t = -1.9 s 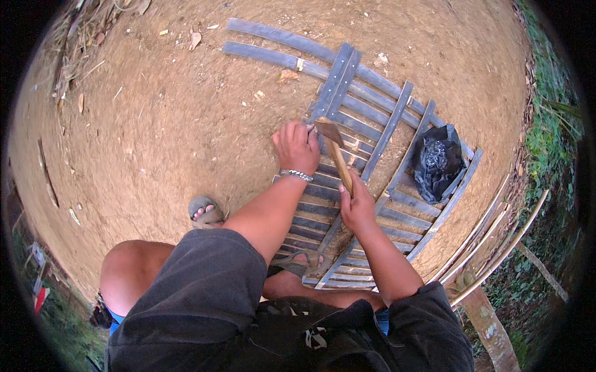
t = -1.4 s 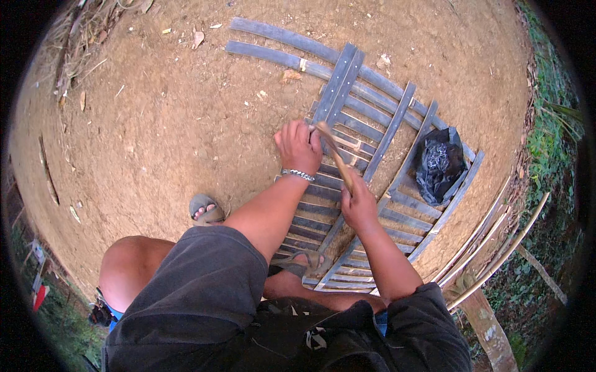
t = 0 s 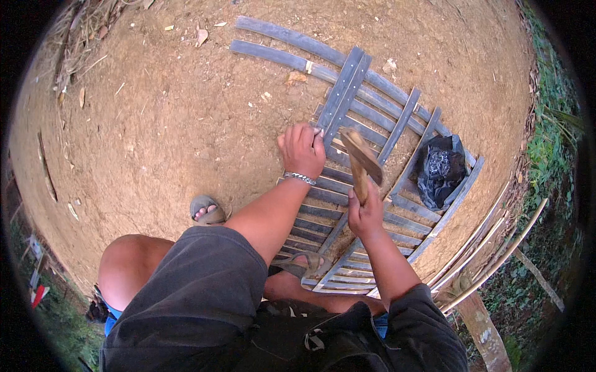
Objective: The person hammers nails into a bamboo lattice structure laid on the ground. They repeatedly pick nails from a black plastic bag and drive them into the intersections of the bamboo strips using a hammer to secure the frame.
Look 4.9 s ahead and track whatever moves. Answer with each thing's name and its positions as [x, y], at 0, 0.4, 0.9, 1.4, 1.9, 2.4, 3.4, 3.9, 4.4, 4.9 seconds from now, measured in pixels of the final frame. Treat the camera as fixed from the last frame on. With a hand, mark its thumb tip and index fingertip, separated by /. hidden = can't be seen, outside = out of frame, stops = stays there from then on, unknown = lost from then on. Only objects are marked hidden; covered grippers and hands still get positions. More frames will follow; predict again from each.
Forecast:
hatchet with wooden handle: [359, 164] [341, 154] [357, 155] [354, 159] [347, 156] [375, 179] [365, 111] [362, 109] [372, 130] [357, 143]
small metal nail: hidden hidden hidden hidden hidden hidden [303, 96] [300, 91] [302, 135] [312, 117]
left hand: [319, 136]/[314, 132] [319, 136]/[315, 132] [318, 136]/[314, 131] [290, 134]/[277, 124] [292, 137]/[280, 124] [292, 136]/[281, 125] [299, 99]/[297, 92] [299, 96]/[296, 92] [300, 140]/[301, 132] [310, 121]/[310, 115]
right hand: [351, 193]/[357, 174] [349, 192]/[355, 172] [354, 191]/[363, 172] [350, 199]/[359, 181] [347, 192]/[353, 171] [353, 196]/[359, 179] [319, 146]/[355, 137] [319, 144]/[352, 136] [326, 161]/[351, 153] [315, 184]/[340, 168]

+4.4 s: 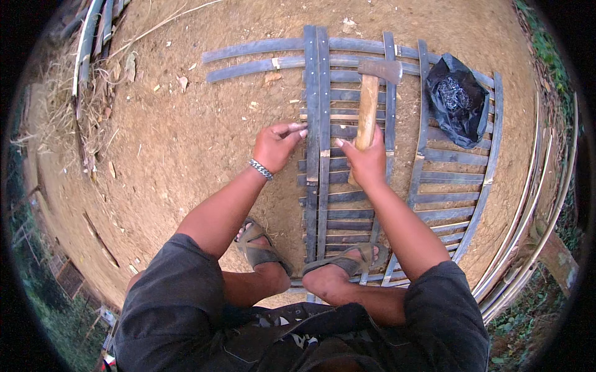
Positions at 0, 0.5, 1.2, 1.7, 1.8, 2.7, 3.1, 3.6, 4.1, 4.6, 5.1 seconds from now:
hatchet with wooden handle: [370, 93] [357, 111] [346, 116] [355, 119] [357, 125] [355, 124] [361, 126] [362, 128] [351, 129] [392, 138] [346, 130]
small metal nail: [304, 127] [306, 107] [313, 111] [314, 113] [316, 113] [318, 114] [320, 114] hidden hidden hidden hidden
left hand: [303, 132]/[302, 125] [305, 111]/[303, 106] [312, 114]/[308, 112] [316, 116]/[313, 116] [317, 117]/[314, 117] [319, 121]/[316, 119] [319, 120]/[314, 116] [301, 127]/[287, 116] [304, 127]/[297, 119] stops
right hand: [339, 142]/[362, 126] [333, 168]/[354, 144] [346, 166]/[362, 140] [355, 171]/[367, 145] [362, 170]/[370, 145] [378, 158]/[372, 134] [379, 158]/[375, 134] [374, 158]/[370, 136] [375, 160]/[372, 139] [374, 163]/[372, 143] [368, 167]/[370, 147]

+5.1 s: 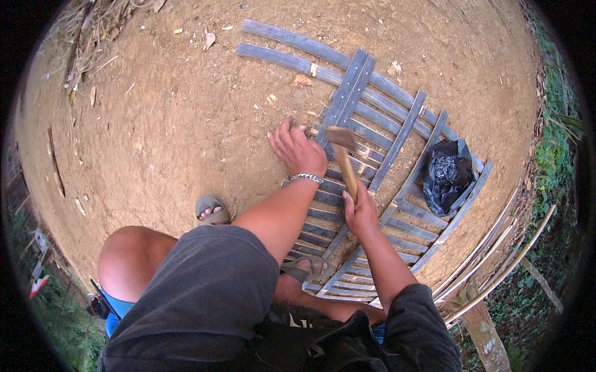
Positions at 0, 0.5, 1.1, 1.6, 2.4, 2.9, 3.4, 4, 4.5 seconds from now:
hatchet with wooden handle: [342, 155] [362, 132] [374, 121] [361, 128] [385, 154] [390, 186] [359, 148] [416, 175] [382, 295]
left hand: [307, 139]/[302, 128] [308, 139]/[305, 129] [308, 139]/[306, 130] [308, 139]/[305, 130] [307, 138]/[305, 130] [309, 138]/[306, 131] [308, 140]/[306, 130] [307, 137]/[306, 127] [286, 183]/[285, 167]
right hand: [347, 195]/[356, 179] [368, 179]/[375, 162] [375, 178]/[376, 165] [370, 182]/[372, 167] [370, 188]/[380, 170] [357, 192]/[363, 177] [362, 192]/[367, 173] [395, 211]/[408, 197] [358, 311]/[367, 303]

